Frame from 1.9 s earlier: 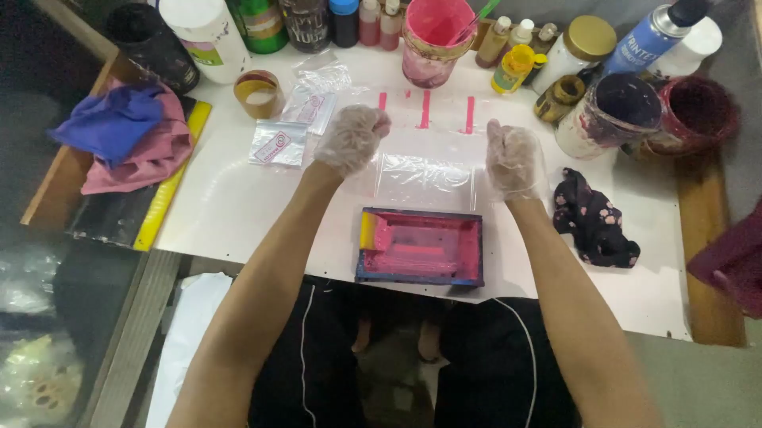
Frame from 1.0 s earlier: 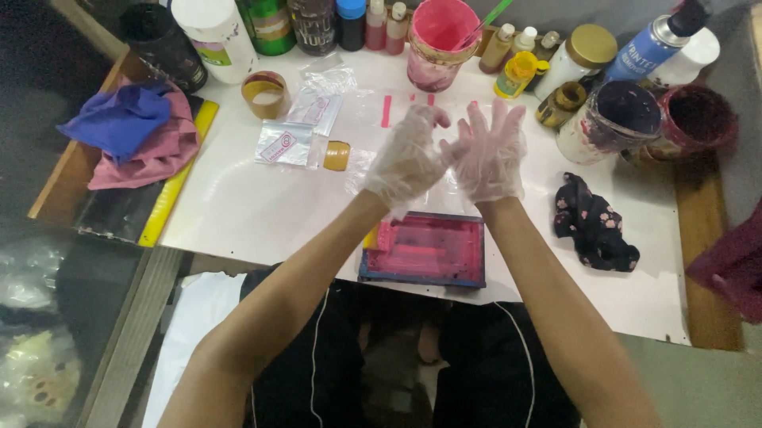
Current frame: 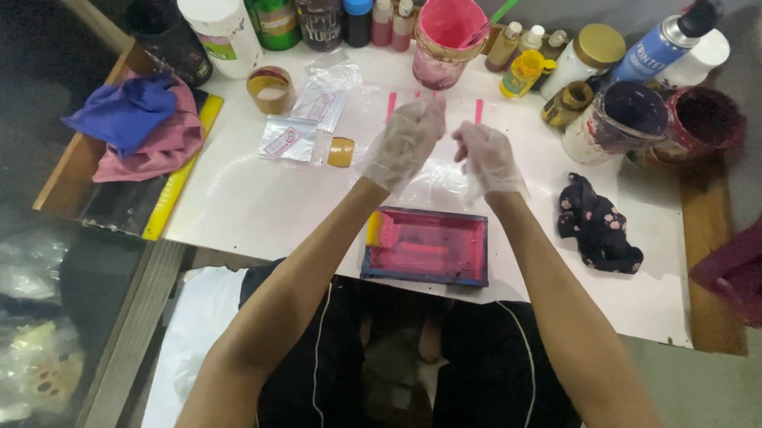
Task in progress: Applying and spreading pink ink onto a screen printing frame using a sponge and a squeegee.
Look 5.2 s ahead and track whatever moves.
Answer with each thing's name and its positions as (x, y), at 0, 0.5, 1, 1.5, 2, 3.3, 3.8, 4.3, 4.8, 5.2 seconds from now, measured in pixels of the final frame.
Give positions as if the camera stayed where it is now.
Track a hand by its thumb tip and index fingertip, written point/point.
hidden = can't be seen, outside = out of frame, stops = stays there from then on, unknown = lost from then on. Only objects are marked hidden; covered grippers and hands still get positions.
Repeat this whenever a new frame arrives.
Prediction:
blue screen printing frame with pink ink: (425, 247) (427, 248) (431, 246) (453, 173) (462, 145) (469, 160) (415, 162) (393, 167) (382, 177) (381, 181)
small yellow squeegee: (377, 229) (377, 229) (383, 218) (445, 114) (475, 89) (518, 102) (436, 104) (417, 105) (400, 113) (396, 118)
left hand: (462, 132)/(463, 143) (426, 84)/(455, 123) (389, 65)/(430, 105) (378, 86)/(379, 78) (420, 147)/(440, 117) (432, 140)/(445, 130) (378, 157)/(385, 142) (377, 144)/(367, 123) (365, 165)/(356, 146) (369, 172)/(358, 164)
right hand: (459, 124)/(453, 138) (441, 218)/(433, 221) (446, 212)/(457, 223) (487, 157)/(492, 173) (503, 149)/(506, 169) (526, 97)/(525, 90) (448, 105)/(441, 102) (421, 105)/(418, 100) (406, 117)/(405, 115) (405, 126)/(405, 123)

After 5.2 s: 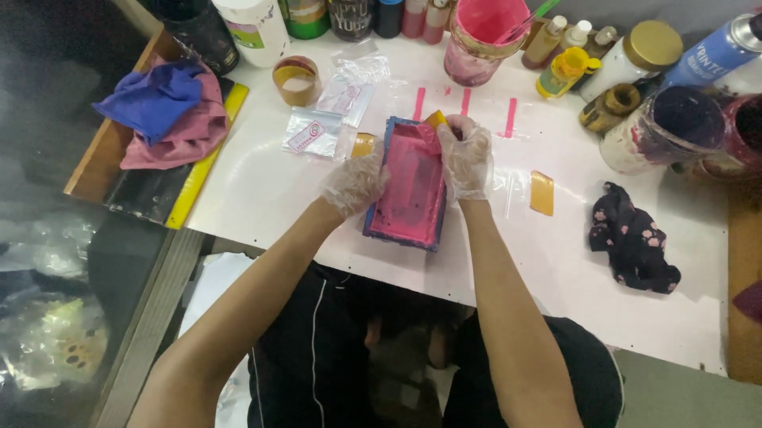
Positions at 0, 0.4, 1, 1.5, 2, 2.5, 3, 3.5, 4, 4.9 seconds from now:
blue screen printing frame with pink ink: (408, 184) (410, 179) (433, 162) (408, 176) (413, 172) (404, 158) (407, 171) (403, 176) (407, 174) (462, 153)
small yellow squeegee: (432, 122) (437, 117) (462, 96) (431, 117) (435, 112) (433, 98) (424, 110) (424, 117) (427, 116) (497, 97)
left hand: (395, 171)/(383, 162) (394, 163)/(385, 143) (395, 139)/(405, 142) (391, 153)/(378, 147) (395, 161)/(388, 134) (385, 148)/(385, 122) (387, 158)/(382, 139) (389, 160)/(381, 139) (390, 155)/(384, 137) (431, 136)/(439, 135)
right hand: (436, 125)/(436, 122) (440, 116)/(441, 114) (468, 95)/(465, 95) (437, 118)/(436, 115) (440, 112)/(438, 111) (438, 98)/(435, 95) (432, 111)/(428, 110) (429, 120)/(426, 120) (432, 118)/(431, 117) (506, 98)/(497, 97)

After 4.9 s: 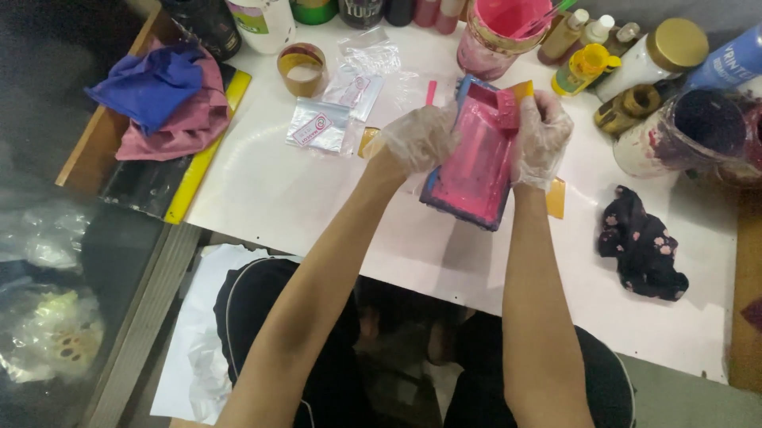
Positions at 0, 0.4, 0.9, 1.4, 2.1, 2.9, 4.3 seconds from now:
blue screen printing frame with pink ink: (475, 153) (428, 169) (416, 172) (415, 175) (417, 171) stops
small yellow squeegee: (517, 96) (456, 109) (443, 112) (443, 117) (445, 113) (443, 115) (431, 120)
left hand: (443, 134)/(451, 132) (414, 156)/(399, 150) (398, 159)/(392, 134) (392, 170)/(393, 153) (404, 161)/(397, 139) (398, 159)/(391, 134) (395, 162)/(388, 129)
right hand: (527, 98)/(517, 97) (461, 107)/(459, 105) (455, 112)/(449, 111) (450, 119)/(446, 118) (452, 115)/(448, 113) (450, 116)/(448, 114) (438, 111)/(439, 109)

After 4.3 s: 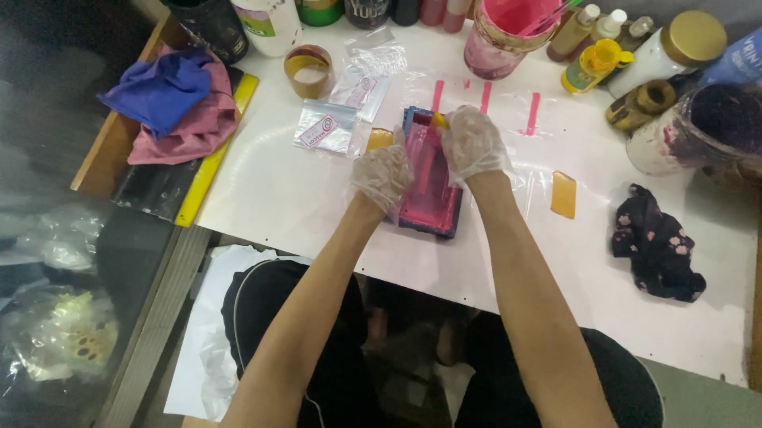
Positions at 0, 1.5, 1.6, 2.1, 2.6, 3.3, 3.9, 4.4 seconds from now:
small yellow squeegee: (439, 121) (421, 190) (422, 191) (422, 173) (424, 138) (420, 195) (422, 142) (420, 178)
right hand: (446, 112)/(447, 110) (422, 195)/(429, 191) (412, 196)/(426, 189) (432, 178)/(441, 177) (418, 172)/(428, 169) (430, 202)/(440, 197) (407, 173)/(417, 168) (410, 198)/(421, 190)

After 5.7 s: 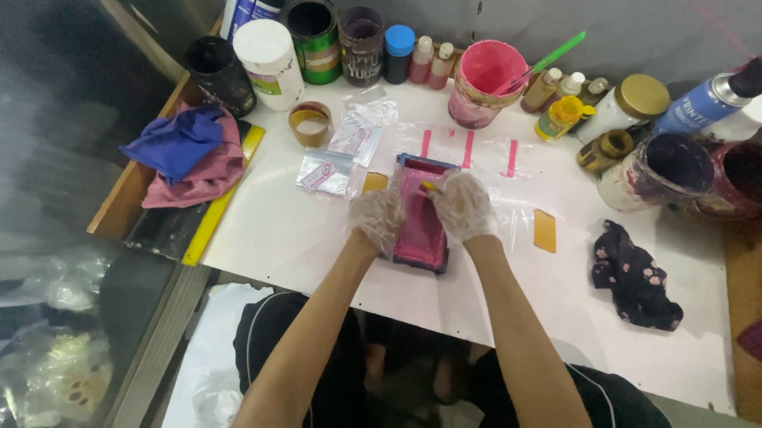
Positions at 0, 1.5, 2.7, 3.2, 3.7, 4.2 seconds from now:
small yellow squeegee: (426, 187) (419, 192) (423, 180) (416, 214) (412, 239) (416, 238)
left hand: (396, 209)/(396, 177) (401, 207)/(401, 176) (397, 212)/(403, 194) (398, 209)/(405, 187) (398, 206)/(400, 176) (398, 214)/(403, 197)
right hand: (429, 194)/(441, 186) (408, 207)/(410, 197) (411, 196)/(416, 188) (408, 225)/(412, 215) (408, 250)/(412, 239) (412, 255)/(416, 245)

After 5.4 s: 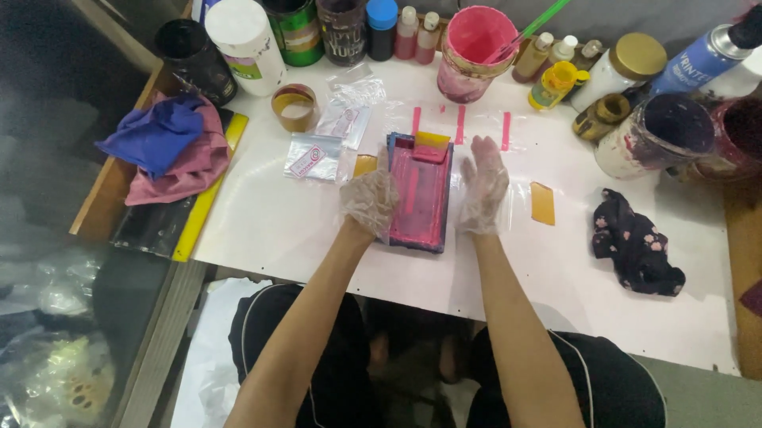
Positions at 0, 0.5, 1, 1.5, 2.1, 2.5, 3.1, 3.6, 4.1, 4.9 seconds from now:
blue screen printing frame with pink ink: (417, 194) (416, 192) (412, 188) (388, 149) (370, 119) (383, 123) (414, 121) (415, 125) (413, 123) (417, 129)
small yellow squeegee: (431, 144) (432, 144) (428, 137) (401, 87) (370, 49) (386, 51) (428, 49) (428, 56) (427, 54) (431, 62)
left hand: (392, 187)/(391, 166) (396, 181)/(387, 157) (385, 165)/(385, 165) (354, 175)/(356, 143) (338, 118)/(334, 116) (348, 117)/(343, 119) (370, 125)/(370, 114) (376, 103)/(373, 106) (376, 104)/(364, 87) (381, 107)/(371, 94)
right hand: (500, 153)/(487, 133) (461, 172)/(471, 139) (419, 190)/(462, 155) (427, 189)/(471, 157) (440, 175)/(472, 132) (474, 133)/(470, 129) (416, 155)/(415, 155) (418, 149)/(416, 153) (436, 141)/(433, 145) (506, 161)/(492, 149)

